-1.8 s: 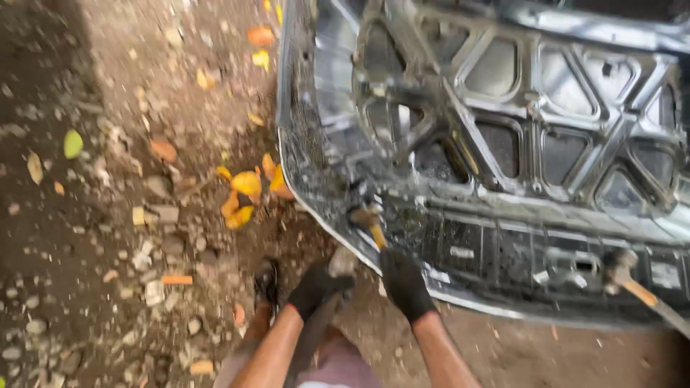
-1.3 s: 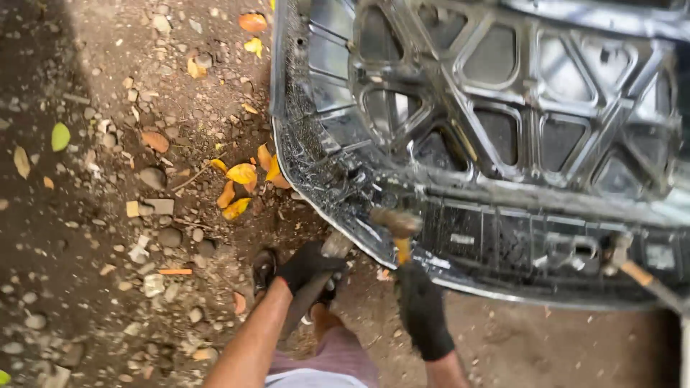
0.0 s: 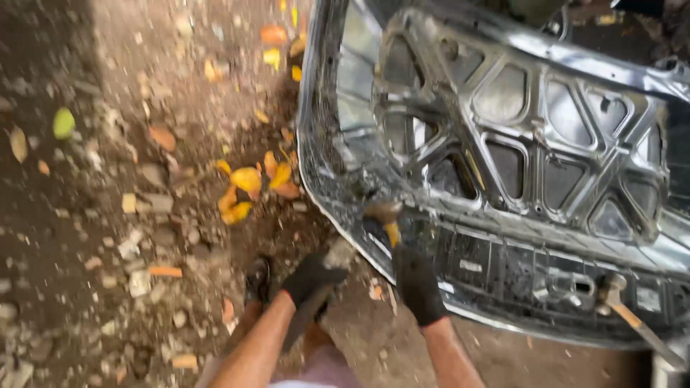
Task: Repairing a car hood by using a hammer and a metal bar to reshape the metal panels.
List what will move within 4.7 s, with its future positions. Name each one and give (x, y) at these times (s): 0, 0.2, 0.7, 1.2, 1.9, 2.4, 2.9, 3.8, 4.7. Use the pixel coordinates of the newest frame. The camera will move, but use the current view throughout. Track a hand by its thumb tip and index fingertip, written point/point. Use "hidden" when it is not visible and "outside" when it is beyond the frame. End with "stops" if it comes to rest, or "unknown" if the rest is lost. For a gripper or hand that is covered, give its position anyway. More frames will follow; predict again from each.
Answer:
yellow-handled hammer: (392, 234) (429, 223) (425, 239) (384, 221) (424, 217) (403, 227) (371, 238) (382, 232) (397, 274)
long flat metal bar: (317, 291) (322, 291) (309, 274) (305, 264) (300, 241) (300, 253) (298, 264) (297, 269) (290, 256)
left hand: (347, 263)/(345, 258) (349, 263)/(349, 263) (334, 262)/(333, 262) (327, 258)/(326, 251) (326, 253)/(321, 238) (325, 256)/(320, 240) (321, 256)/(318, 244) (322, 257)/(319, 239) (317, 239)/(312, 240)
right hand: (400, 246)/(395, 253) (426, 238)/(408, 240) (412, 242)/(401, 241) (397, 234)/(395, 235) (406, 235)/(401, 233) (391, 238)/(384, 244) (374, 244)/(376, 250) (380, 238)/(382, 249) (390, 283)/(386, 297)

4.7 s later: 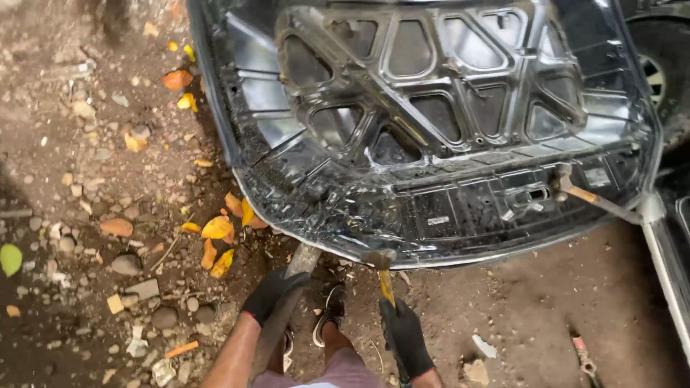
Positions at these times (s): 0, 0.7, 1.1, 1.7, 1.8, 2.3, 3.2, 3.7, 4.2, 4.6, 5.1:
yellow-handled hammer: (387, 288) (406, 277) (404, 229) (414, 232) (390, 232) (398, 229) (387, 225) (438, 217) (404, 221) (448, 212) (429, 220)
long flat metal bar: (284, 302) (294, 300) (286, 323) (291, 340) (286, 335) (294, 341) (305, 341) (307, 328) (301, 335) (301, 334) (306, 338)
left hand: (304, 277)/(301, 279) (318, 292)/(302, 267) (321, 297)/(304, 283) (324, 307)/(310, 292) (324, 306)/(307, 286) (332, 303)/(316, 288) (348, 287)/(324, 272) (347, 295)/(326, 281) (344, 296)/(324, 279) (342, 293)/(322, 279) (348, 293)/(328, 280)
right hand: (383, 299)/(383, 312) (407, 294)/(404, 296) (414, 243)/(409, 239) (425, 247)/(422, 247) (407, 243)/(407, 242) (405, 242)/(408, 240) (399, 239)/(401, 238) (426, 235)/(419, 232) (405, 233)/(407, 235) (426, 235)/(425, 237) (418, 231)/(414, 230)

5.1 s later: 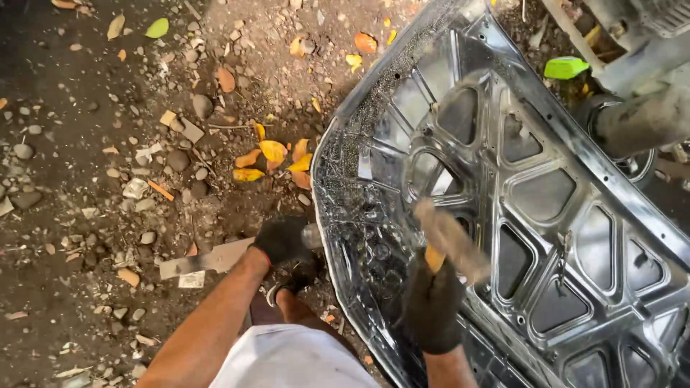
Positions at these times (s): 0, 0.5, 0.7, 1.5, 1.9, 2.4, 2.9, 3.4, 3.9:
yellow-handled hammer: (434, 258) (413, 244) (373, 240) (394, 250) (392, 242) (383, 249) (358, 255) (371, 284) (400, 248)
long flat metal bar: (246, 252) (239, 249) (237, 247) (247, 234) (258, 235) (267, 242) (238, 218) (240, 216) (241, 222)
left hand: (309, 257)/(305, 233) (306, 252)/(302, 231) (307, 249)/(302, 231) (299, 244)/(293, 222) (303, 245)/(306, 213) (306, 236)/(303, 219) (292, 237)/(289, 213) (287, 232)/(285, 209) (293, 230)/(291, 205)
right hand: (417, 256)/(413, 255) (403, 253)/(401, 252) (382, 251)/(387, 243) (391, 267)/(389, 270) (387, 253)/(392, 261) (382, 264)/(385, 269) (355, 279)/(360, 274) (367, 294)/(378, 294) (394, 262)/(390, 266)

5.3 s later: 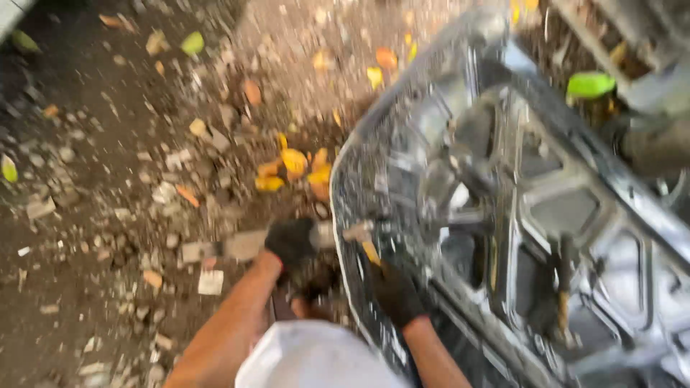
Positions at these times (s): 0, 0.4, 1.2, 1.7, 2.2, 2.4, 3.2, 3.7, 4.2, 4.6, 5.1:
yellow-handled hammer: (371, 253) (373, 248) (376, 248) (390, 225) (396, 244) (380, 243) (372, 234) (390, 211) (404, 221) (398, 231) (381, 246)
long flat metal bar: (263, 244) (272, 245) (272, 247) (269, 239) (269, 239) (268, 246) (263, 256) (270, 262) (267, 262) (271, 261) (270, 267)
right hand: (372, 272)/(378, 276) (375, 265)/(380, 269) (376, 258)/(382, 263) (388, 242)/(388, 244) (383, 254)/(391, 258) (380, 250)/(384, 256) (376, 245)/(382, 247) (388, 230)/(392, 235) (391, 239)/(392, 237) (390, 250)/(395, 249) (380, 249)/(388, 245)

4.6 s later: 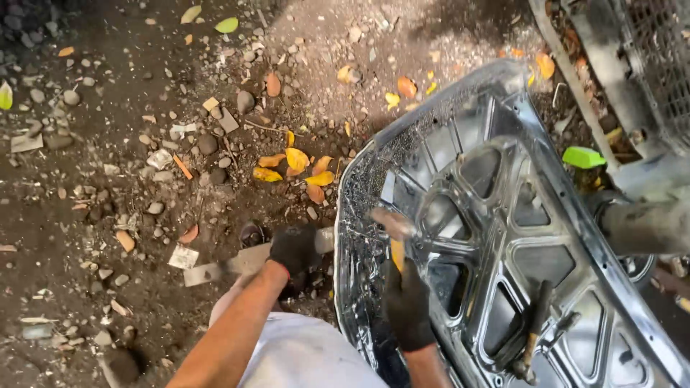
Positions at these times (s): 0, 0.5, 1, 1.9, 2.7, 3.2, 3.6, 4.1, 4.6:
yellow-handled hammer: (397, 251) (375, 264) (380, 256) (418, 244) (425, 231) (427, 221) (388, 230) (382, 244) (413, 317)
long flat metal bar: (263, 258) (261, 263) (263, 259) (259, 250) (265, 276) (273, 276) (262, 286) (265, 274) (293, 264)
left hand: (314, 251)/(310, 236) (318, 258)/(310, 242) (316, 258)/(310, 238) (315, 254)/(311, 233) (316, 263)/(309, 244) (324, 269)/(315, 251) (325, 270)/(316, 256) (326, 277)/(318, 248) (325, 271)/(317, 235)
right hand: (387, 267)/(390, 268) (374, 266)/(382, 264) (380, 264)/(386, 267) (400, 253)/(398, 260) (415, 242)/(413, 250) (416, 238)/(409, 239) (392, 245)/(390, 247) (381, 254)/(381, 259) (408, 325)/(411, 336)

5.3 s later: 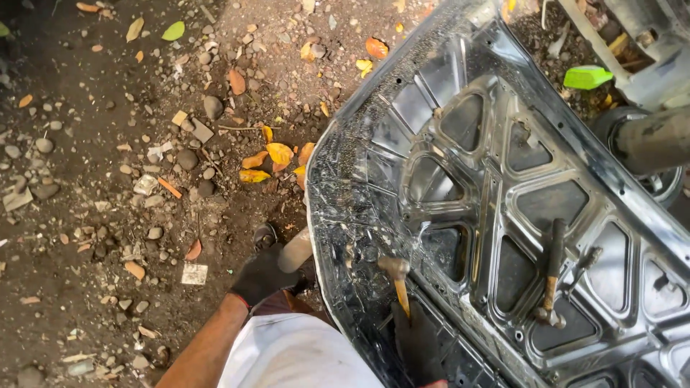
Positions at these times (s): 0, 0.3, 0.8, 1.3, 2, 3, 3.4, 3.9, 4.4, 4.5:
yellow-handled hammer: (402, 296) (424, 254) (403, 244) (393, 249) (375, 235) (361, 195) (424, 227) (446, 224) (425, 216) (421, 219)
long flat metal bar: (270, 276) (259, 286) (259, 281) (268, 273) (261, 279) (284, 289) (292, 293) (296, 296) (293, 301) (293, 304)
left hand: (297, 276)/(287, 255) (303, 277)/(287, 258) (300, 278)/(290, 259) (294, 279)/(287, 255) (303, 284)/(297, 257) (325, 324)/(334, 297) (319, 301)/(318, 272) (330, 311)/(325, 285) (332, 305)/(332, 284) (333, 303)/(333, 283)
right hand: (396, 305)/(399, 315) (415, 274)/(409, 275) (397, 259)/(399, 269) (395, 242)/(383, 253) (365, 239)/(366, 254) (366, 202)/(349, 182) (383, 229)/(386, 216) (498, 195)/(492, 208) (458, 183)/(456, 196) (444, 184)/(440, 183)

